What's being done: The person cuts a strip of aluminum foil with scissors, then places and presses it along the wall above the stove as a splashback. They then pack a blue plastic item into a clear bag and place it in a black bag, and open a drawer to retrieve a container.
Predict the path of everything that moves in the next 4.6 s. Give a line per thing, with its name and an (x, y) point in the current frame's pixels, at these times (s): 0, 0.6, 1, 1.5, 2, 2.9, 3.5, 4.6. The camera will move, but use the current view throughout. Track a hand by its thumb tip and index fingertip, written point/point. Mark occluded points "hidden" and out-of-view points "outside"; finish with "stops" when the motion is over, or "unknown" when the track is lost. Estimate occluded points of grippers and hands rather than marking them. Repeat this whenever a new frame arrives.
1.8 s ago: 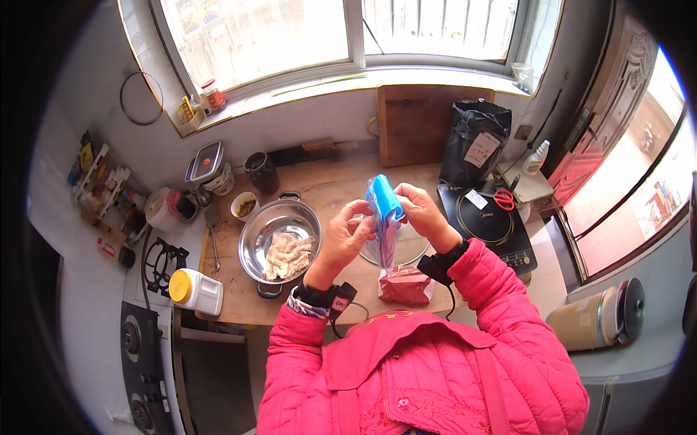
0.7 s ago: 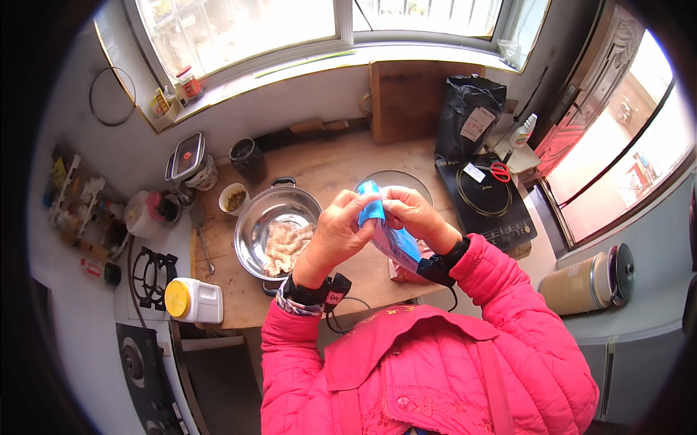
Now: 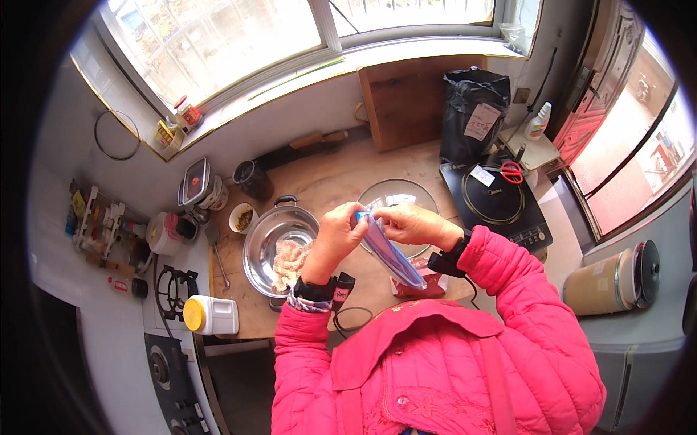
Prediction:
blue plastic pack in clear wrapper: (390, 250) (400, 256) (397, 246) (399, 256) (395, 242) (397, 234) (399, 241) (439, 200)
left hand: (365, 220)/(361, 211) (376, 224)/(371, 219) (372, 235)/(369, 219) (378, 240)/(379, 229) (387, 230)/(389, 215) (378, 223)/(376, 214) (380, 222)/(381, 230) (442, 162)/(438, 171)
right hand: (383, 229)/(374, 220) (389, 239)/(387, 236) (396, 234)/(393, 231) (396, 236)/(394, 231) (397, 226)/(397, 224) (402, 221)/(394, 210) (404, 227)/(394, 219) (459, 192)/(450, 182)

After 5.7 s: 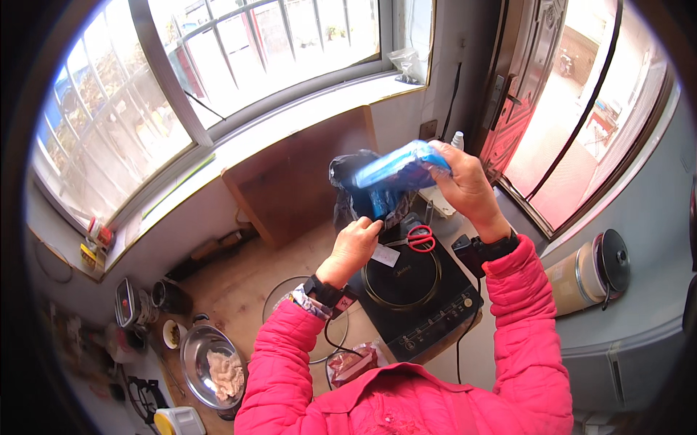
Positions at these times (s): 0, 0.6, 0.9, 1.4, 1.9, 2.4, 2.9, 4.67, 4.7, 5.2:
blue plastic pack in clear wrapper: (401, 170) (374, 178) (392, 183) (368, 207) (358, 203) (325, 194) hidden hidden hidden hidden
black plastic bag with label: (368, 198) (368, 210) (362, 200) (372, 199) (366, 199) (346, 204) (265, 295) outside outside outside
left hand: (375, 235)/(380, 224) (356, 236)/(358, 232) (362, 236)/(362, 233) (375, 240)/(374, 237) (358, 228)/(355, 225) (320, 213)/(316, 209) (236, 314)/(190, 278) outside outside outside
right hand: (429, 165)/(425, 146) (415, 150)/(414, 137) (432, 159)/(431, 129) (385, 213)/(379, 203) (392, 211)/(396, 183) (364, 167)/(365, 164) (237, 243)/(237, 248) outside outside outside

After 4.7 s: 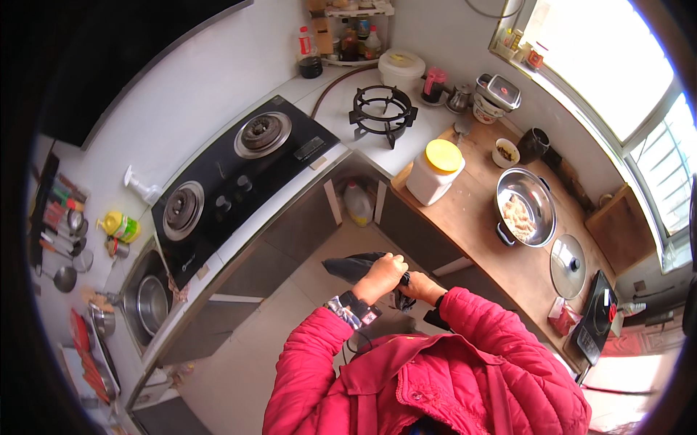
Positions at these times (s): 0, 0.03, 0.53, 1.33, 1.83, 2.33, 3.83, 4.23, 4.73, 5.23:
black plastic bag with label: (368, 272) (368, 271) (369, 243) (363, 199) hidden hidden hidden hidden hidden hidden
white container with yellow lid: (435, 172) (435, 172) (435, 172) (435, 172) (435, 172) (435, 172) (435, 172) (440, 174) (414, 184) (361, 189)
left hand: (399, 271)/(400, 272) (400, 270)/(401, 271) (393, 250)/(396, 241) (354, 219)/(360, 227) (347, 202)/(348, 199) (334, 209)/(335, 209) (369, 212)/(375, 210) (407, 181)/(412, 183) (386, 199)/(391, 192) (346, 210)/(354, 213)
right hand: (392, 283)/(396, 281) (393, 282)/(396, 281) (390, 259)/(391, 259) (364, 200)/(367, 199) (352, 192)/(356, 189) (351, 192)/(354, 190) (388, 231)/(383, 234) (461, 212)/(453, 208) (426, 213)/(421, 210) (378, 218)/(387, 204)

